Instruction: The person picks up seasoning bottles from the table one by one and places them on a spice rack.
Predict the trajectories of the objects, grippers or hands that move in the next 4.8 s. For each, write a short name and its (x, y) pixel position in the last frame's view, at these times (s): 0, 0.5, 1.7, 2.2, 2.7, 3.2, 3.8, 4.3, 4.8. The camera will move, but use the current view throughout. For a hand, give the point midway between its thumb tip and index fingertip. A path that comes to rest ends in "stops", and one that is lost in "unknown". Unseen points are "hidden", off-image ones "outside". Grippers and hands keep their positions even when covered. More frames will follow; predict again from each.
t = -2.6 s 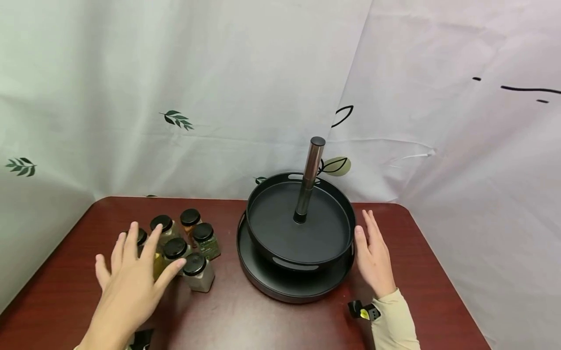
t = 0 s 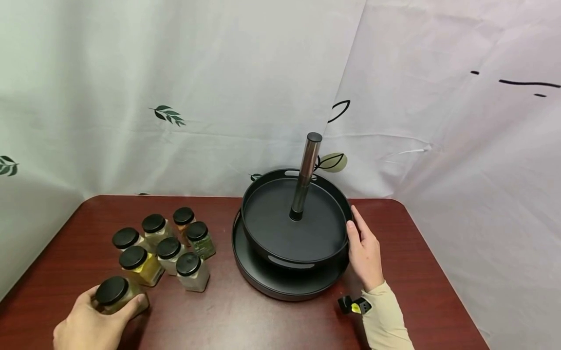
black-lidded jar of olive-tan seasoning: (121, 296) (102, 289) (94, 260) (110, 245) (141, 225) (182, 209) (219, 200) (237, 193) (249, 196)
left hand: (113, 298) (92, 287) (93, 255) (107, 239) (140, 218) (181, 201) (219, 194) (237, 188) (250, 192)

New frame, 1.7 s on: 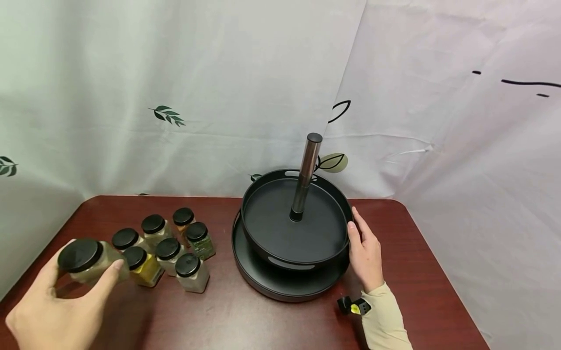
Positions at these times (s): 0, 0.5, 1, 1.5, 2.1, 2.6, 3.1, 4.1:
black-lidded jar of olive-tan seasoning: (93, 262) (108, 247) (139, 226) (181, 210) (219, 201) (236, 194) (249, 196) (252, 203)
left hand: (92, 256) (106, 240) (139, 219) (180, 202) (218, 195) (237, 189) (249, 193) (253, 200)

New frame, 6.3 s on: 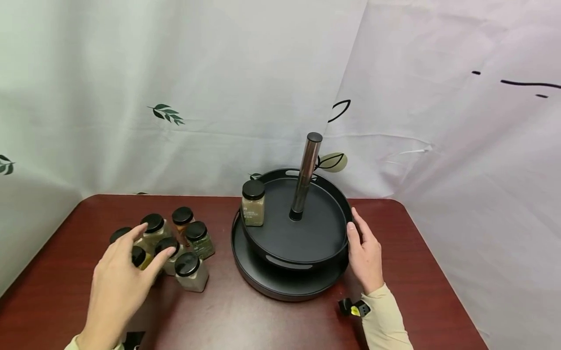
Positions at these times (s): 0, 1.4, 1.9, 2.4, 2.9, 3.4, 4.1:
black-lidded jar of yellow seasoning: (142, 260) (140, 265) (142, 267) (143, 266) (142, 267) (136, 269) (123, 263)
left hand: (150, 239) (130, 267) (129, 266) (131, 266) (131, 267) (122, 272) (112, 263)

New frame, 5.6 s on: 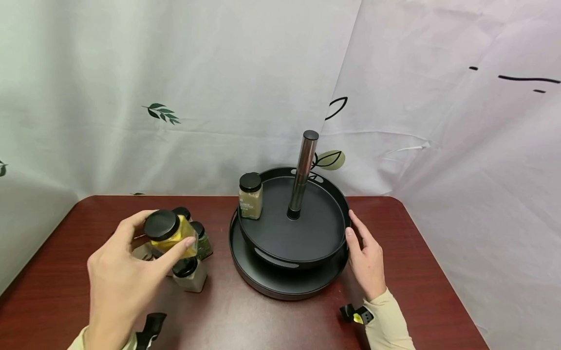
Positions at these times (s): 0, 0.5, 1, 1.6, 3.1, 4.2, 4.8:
black-lidded jar of yellow seasoning: (171, 233) (200, 226) (219, 219) (244, 215) (260, 223) (253, 221) (253, 221)
left hand: (165, 231) (199, 223) (222, 216) (246, 212) (267, 221) (242, 219) (195, 214)

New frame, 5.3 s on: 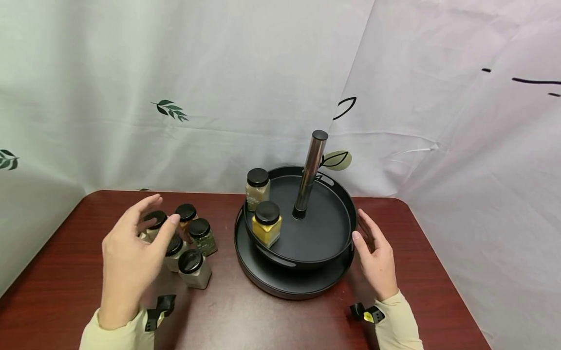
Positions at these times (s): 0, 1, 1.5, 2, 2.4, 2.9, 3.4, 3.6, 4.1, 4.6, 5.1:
black-lidded jar of cream seasoning: (136, 243) (136, 243) (136, 243) (138, 244) (137, 244) (136, 245) (135, 245) (135, 246) (131, 244) (125, 236) (120, 227)
left hand: (160, 206) (126, 223) (126, 234) (125, 237) (121, 239) (128, 242) (127, 246) (126, 246) (126, 244) (117, 236) (109, 225)

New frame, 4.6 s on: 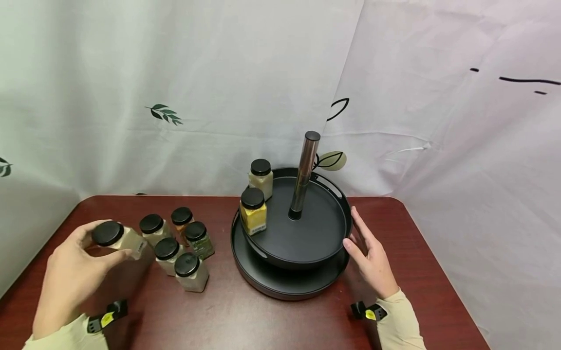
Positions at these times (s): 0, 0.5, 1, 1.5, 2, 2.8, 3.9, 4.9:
black-lidded jar of cream seasoning: (119, 239) (113, 230) (136, 226) (146, 224) (184, 228) (249, 223) (274, 231) (275, 235)
left hand: (113, 240) (104, 230) (127, 224) (136, 223) (177, 227) (246, 223) (277, 230) (277, 236)

